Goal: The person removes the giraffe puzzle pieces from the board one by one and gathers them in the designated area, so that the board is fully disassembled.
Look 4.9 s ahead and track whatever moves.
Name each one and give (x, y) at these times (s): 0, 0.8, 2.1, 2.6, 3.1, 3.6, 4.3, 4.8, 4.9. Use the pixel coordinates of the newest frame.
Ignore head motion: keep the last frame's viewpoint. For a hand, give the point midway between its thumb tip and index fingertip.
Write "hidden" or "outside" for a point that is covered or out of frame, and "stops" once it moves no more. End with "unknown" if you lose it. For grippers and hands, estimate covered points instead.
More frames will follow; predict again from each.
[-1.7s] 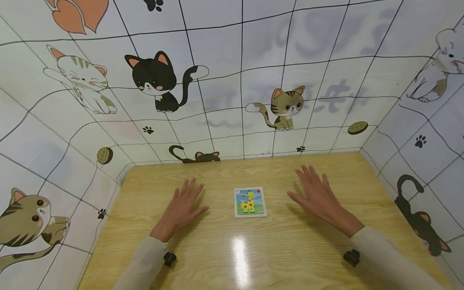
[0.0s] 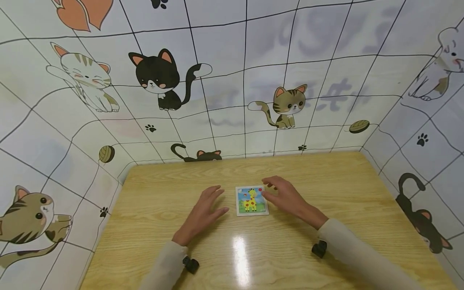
left hand: (228, 200) (238, 202) unknown
right hand: (265, 187) (254, 193) (247, 195) (246, 196) (246, 196) (246, 196) (246, 193) (247, 189) (248, 187)

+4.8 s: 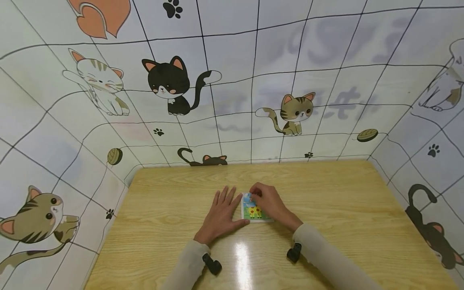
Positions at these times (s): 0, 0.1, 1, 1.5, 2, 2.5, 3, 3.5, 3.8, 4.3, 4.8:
blue sky puzzle piece with cloud: (247, 197) (248, 196) (270, 195) (278, 197) stops
right hand: (253, 195) (254, 193) (277, 192) (284, 194) stops

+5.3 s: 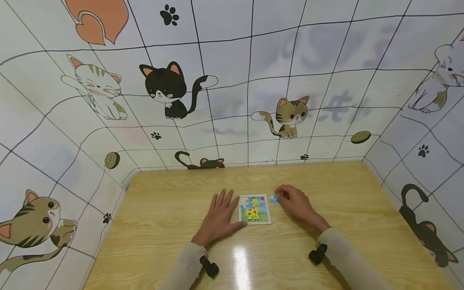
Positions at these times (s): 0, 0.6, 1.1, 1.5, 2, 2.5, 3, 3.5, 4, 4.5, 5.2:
right hand: (280, 195) (272, 196) (259, 199) (255, 201) (256, 203) (256, 203) (255, 203) (255, 204) (255, 203) (255, 203) (257, 198)

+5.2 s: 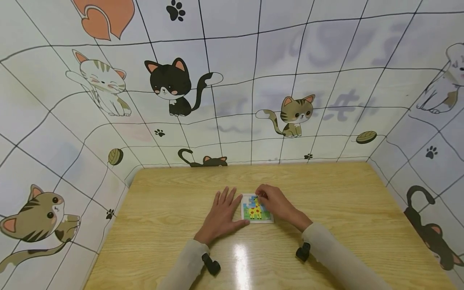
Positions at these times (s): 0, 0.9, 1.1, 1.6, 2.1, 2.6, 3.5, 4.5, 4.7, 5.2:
giraffe head puzzle piece: (256, 199) (270, 190) (275, 191) (284, 194) (289, 196) (288, 197) (286, 197) (285, 198) (285, 198) hidden
right hand: (260, 197) (276, 189) (281, 190) (291, 192) (294, 193) (293, 194) (292, 195) (293, 192) (289, 193) (278, 198)

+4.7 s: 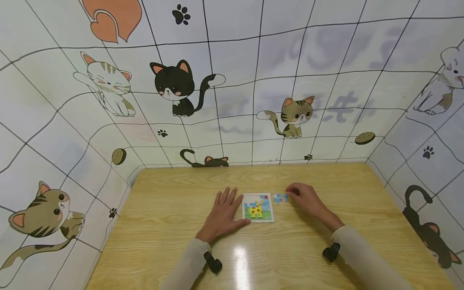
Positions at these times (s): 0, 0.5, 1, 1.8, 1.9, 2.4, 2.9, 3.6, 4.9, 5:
blue puzzle piece with red sun: (265, 198) (265, 198) (265, 198) (265, 198) (265, 198) (265, 197) (265, 197) (267, 195) (291, 190) (293, 190)
right hand: (289, 193) (278, 197) (270, 200) (269, 202) (269, 203) (269, 203) (268, 198) (271, 194) (296, 188) (298, 189)

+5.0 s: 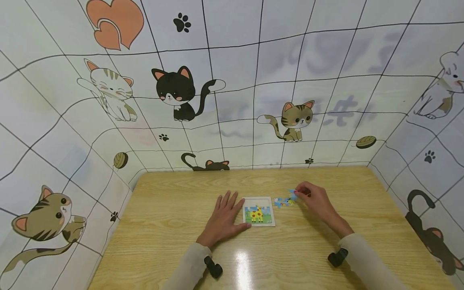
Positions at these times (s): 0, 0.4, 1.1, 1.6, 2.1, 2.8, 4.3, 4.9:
blue puzzle piece with red sun: (294, 194) (298, 196) (301, 200) stops
right hand: (298, 192) (303, 193) (305, 198) (306, 197) (306, 197) (305, 199) (271, 200) (264, 204)

